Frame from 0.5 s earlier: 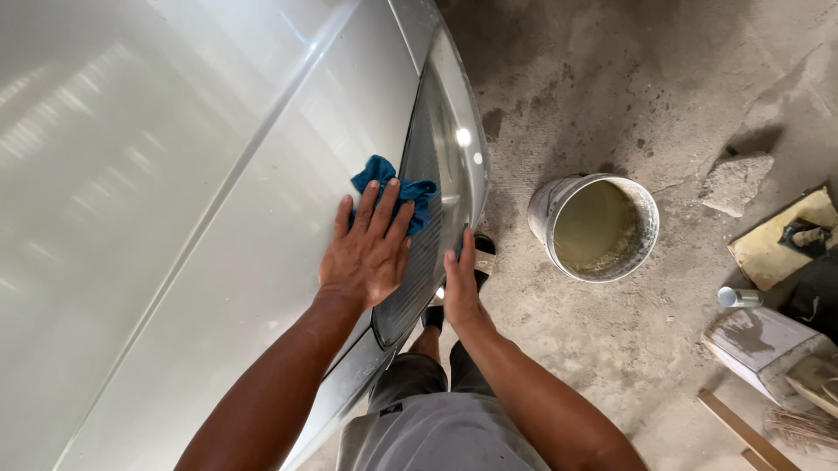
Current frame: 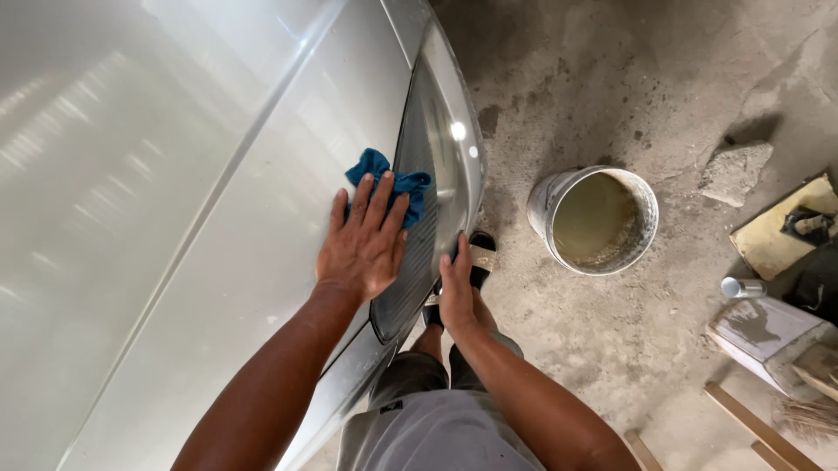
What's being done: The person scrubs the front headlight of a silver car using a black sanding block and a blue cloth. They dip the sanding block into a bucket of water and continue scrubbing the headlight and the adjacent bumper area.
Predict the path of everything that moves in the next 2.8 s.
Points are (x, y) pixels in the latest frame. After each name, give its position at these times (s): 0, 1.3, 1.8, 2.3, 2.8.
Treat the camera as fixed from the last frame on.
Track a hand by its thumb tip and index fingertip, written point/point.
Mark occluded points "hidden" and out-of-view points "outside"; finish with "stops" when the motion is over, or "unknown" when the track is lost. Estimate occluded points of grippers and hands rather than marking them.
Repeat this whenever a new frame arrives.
right hand: (450, 252)/(462, 232) (452, 261)/(455, 248) (434, 278)/(443, 265) (413, 282)/(445, 261) (409, 277)/(443, 246)

